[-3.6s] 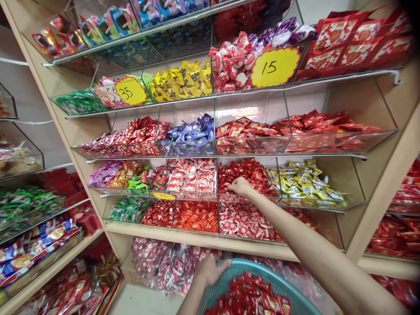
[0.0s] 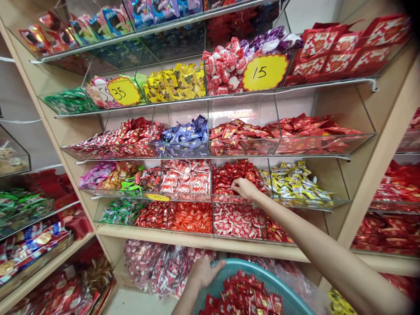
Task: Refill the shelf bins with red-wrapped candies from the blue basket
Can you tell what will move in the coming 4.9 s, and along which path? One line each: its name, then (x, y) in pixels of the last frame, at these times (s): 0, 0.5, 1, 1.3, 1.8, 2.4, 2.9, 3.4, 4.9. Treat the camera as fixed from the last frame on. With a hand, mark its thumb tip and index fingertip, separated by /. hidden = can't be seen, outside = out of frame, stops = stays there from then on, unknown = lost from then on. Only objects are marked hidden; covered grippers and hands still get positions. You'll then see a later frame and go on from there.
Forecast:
blue plastic basket: (249, 295) (252, 314) outside (246, 309) (249, 292) (247, 289) (248, 292) (251, 304) (249, 292)
red-wrapped candy: (232, 188) (242, 183) (241, 286) hidden hidden hidden hidden hidden hidden
red-wrapped candy: hidden hidden hidden hidden hidden hidden (225, 193) (233, 186) hidden
right hand: (232, 187)/(232, 191) (242, 177)/(242, 181) (245, 283)/(248, 293) (241, 286)/(240, 293) (232, 205)/(233, 208) (225, 190)/(229, 193) (225, 194)/(229, 196) (236, 184)/(236, 188) (233, 186)/(233, 187)

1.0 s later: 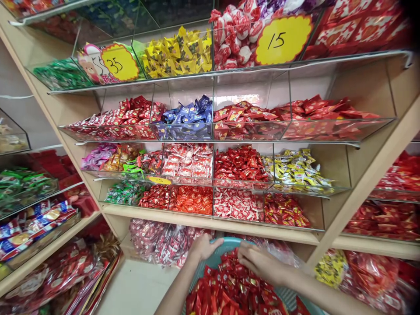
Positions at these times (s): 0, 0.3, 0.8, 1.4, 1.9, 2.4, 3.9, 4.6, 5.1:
blue plastic basket: (244, 284) (240, 277) (243, 264) (242, 261) (242, 264) (245, 274) (243, 264) stops
red-wrapped candy: hidden hidden hidden hidden (227, 178) (236, 170) hidden hidden hidden
right hand: (241, 257)/(243, 264) (237, 259)/(235, 265) (234, 188)/(234, 191) (226, 175)/(230, 178) (226, 178)/(230, 181) (238, 169)/(238, 172) (235, 171)/(234, 172) stops

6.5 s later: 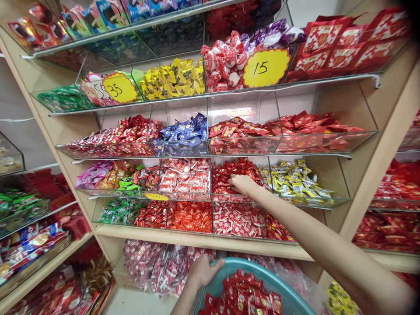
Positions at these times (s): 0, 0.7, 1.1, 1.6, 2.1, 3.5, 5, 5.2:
blue plastic basket: (249, 294) (251, 298) (252, 304) (248, 309) (246, 295) (247, 277) stops
red-wrapped candy: hidden (233, 184) (246, 185) (245, 273) hidden hidden hidden hidden
right hand: (233, 185)/(231, 186) (235, 183)/(234, 185) (247, 182)/(247, 185) (246, 276)/(244, 281) (233, 267)/(232, 273) (220, 168)/(221, 167) (235, 165)/(238, 166) (234, 170)/(236, 169)

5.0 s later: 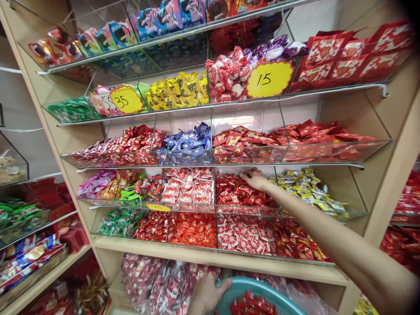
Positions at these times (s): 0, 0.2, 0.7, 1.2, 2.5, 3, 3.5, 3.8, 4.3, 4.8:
blue plastic basket: (259, 302) (258, 304) (259, 309) (260, 312) outside outside outside outside outside outside
handful of red-wrapped candies: hidden hidden hidden hidden hidden (243, 196) (245, 193) (250, 193) (251, 299) (239, 306)
right hand: (240, 174)/(244, 175) (240, 179)/(241, 179) (240, 189)/(238, 186) (243, 195)/(240, 185) (240, 195)/(242, 194) (243, 193)/(245, 194) (245, 185)/(247, 190) (246, 190)/(246, 195) (253, 295)/(251, 298) (238, 300)/(240, 303)

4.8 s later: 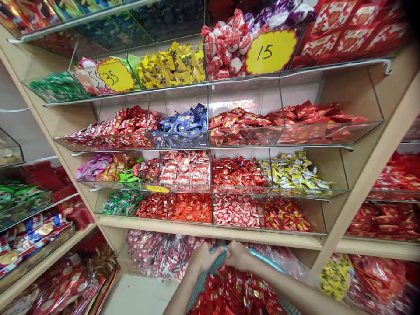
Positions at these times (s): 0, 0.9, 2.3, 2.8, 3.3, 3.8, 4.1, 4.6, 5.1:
blue plastic basket: (243, 288) (246, 275) (247, 284) (244, 291) (242, 285) (247, 281) (246, 280) (247, 281) (248, 287)
red-wrapped candy: hidden hidden (249, 180) (228, 262) hidden hidden hidden hidden hidden
red-wrapped candy: hidden hidden hidden hidden hidden hidden hidden (237, 180) (232, 205)
right hand: (228, 262)/(230, 264) (244, 175)/(241, 174) (249, 177)/(246, 177) (232, 254)/(235, 261) (233, 261)/(232, 266) (240, 178)/(238, 179) (237, 177)/(236, 180) (239, 175)/(239, 179) (236, 197)/(237, 205)

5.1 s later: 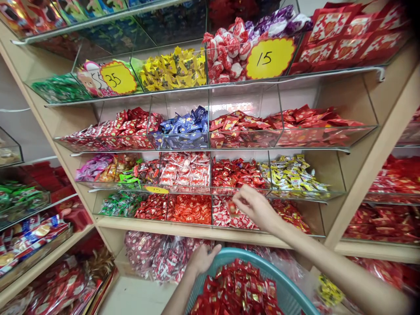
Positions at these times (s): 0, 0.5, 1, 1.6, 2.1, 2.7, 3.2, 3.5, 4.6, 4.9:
blue plastic basket: (247, 289) (242, 288) (245, 282) (244, 276) (246, 279) (245, 282) (244, 292) (244, 294) (246, 284) (246, 282)
red-wrapped candy: (232, 207) (226, 263) hidden hidden hidden hidden hidden hidden hidden hidden
red-wrapped candy: hidden hidden hidden hidden (234, 178) (236, 175) (234, 203) (236, 260) hidden hidden
right hand: (236, 199)/(237, 206) (229, 255)/(229, 262) (234, 217)/(234, 221) (237, 170)/(239, 175) (235, 175)/(239, 180) (236, 171)/(240, 177) (242, 201)/(242, 206) (238, 253)/(240, 262) (246, 187)/(244, 188) (244, 176)/(245, 176)

